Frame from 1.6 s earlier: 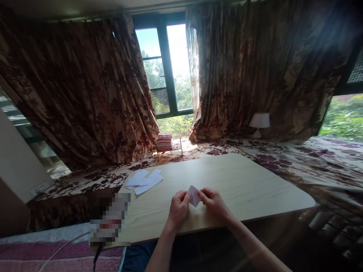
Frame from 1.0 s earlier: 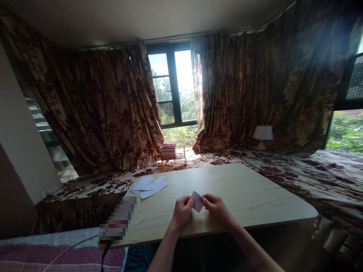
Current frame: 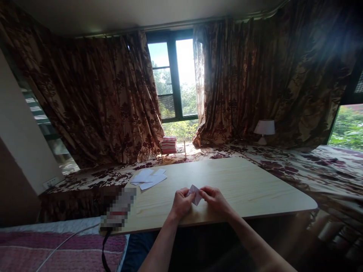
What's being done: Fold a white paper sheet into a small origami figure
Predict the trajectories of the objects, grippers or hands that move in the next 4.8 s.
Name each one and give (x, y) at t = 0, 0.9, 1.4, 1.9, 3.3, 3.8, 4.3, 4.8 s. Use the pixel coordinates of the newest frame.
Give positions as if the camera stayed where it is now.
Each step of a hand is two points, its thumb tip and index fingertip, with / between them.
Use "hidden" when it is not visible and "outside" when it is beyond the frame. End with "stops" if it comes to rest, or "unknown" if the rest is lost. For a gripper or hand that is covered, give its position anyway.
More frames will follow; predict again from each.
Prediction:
small folded white paper: (195, 194) (193, 192) (194, 194) (198, 185) (194, 191) (195, 193) (195, 191) (195, 190)
right hand: (197, 191)/(196, 193) (198, 191)/(196, 189) (198, 190)/(197, 187) (203, 184)/(201, 182) (200, 190)/(199, 190) (199, 192)/(198, 191) (200, 191)/(198, 189) (201, 189)/(199, 187)

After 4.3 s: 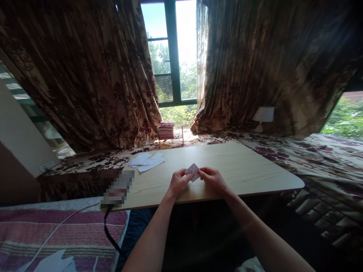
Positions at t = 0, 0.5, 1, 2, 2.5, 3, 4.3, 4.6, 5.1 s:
left hand: (194, 173)/(194, 172) (194, 172)/(195, 173) (193, 171)/(194, 170) (188, 165)/(190, 170) (185, 165)/(187, 163) (186, 166)/(188, 164) (194, 173)/(195, 170) (188, 167)/(193, 169) (192, 171)/(194, 172)
right hand: (198, 172)/(196, 170) (199, 170)/(197, 169) (200, 170)/(197, 169) (197, 171)/(193, 167) (193, 178)/(187, 174) (195, 176)/(191, 172) (199, 170)/(198, 169) (202, 172)/(199, 171) (201, 169)/(199, 166)

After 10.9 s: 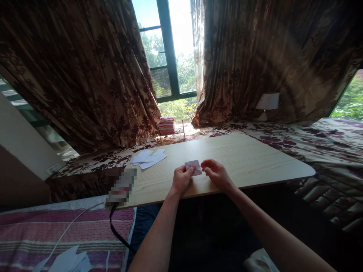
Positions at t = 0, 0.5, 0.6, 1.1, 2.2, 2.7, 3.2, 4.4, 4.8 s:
right hand: (201, 165)/(200, 165) (200, 171)/(199, 167) (201, 171)/(198, 167) (199, 171)/(197, 171) (197, 170)/(194, 172) (197, 171)/(193, 173) (198, 170)/(195, 171) (199, 170)/(199, 172) (198, 170)/(199, 169)

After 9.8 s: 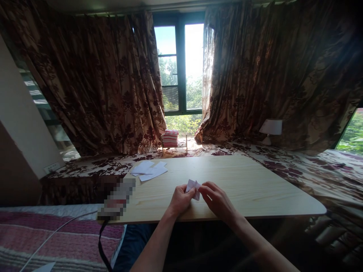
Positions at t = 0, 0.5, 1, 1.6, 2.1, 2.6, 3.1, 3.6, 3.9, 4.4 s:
right hand: (203, 192)/(199, 194) (198, 184)/(200, 195) (197, 189)/(197, 192) (199, 186)/(199, 188) (200, 185)/(199, 184) (198, 187)/(197, 186) (198, 188)/(197, 184) (198, 188)/(197, 187) (199, 186)/(198, 184) (201, 185)/(199, 181)

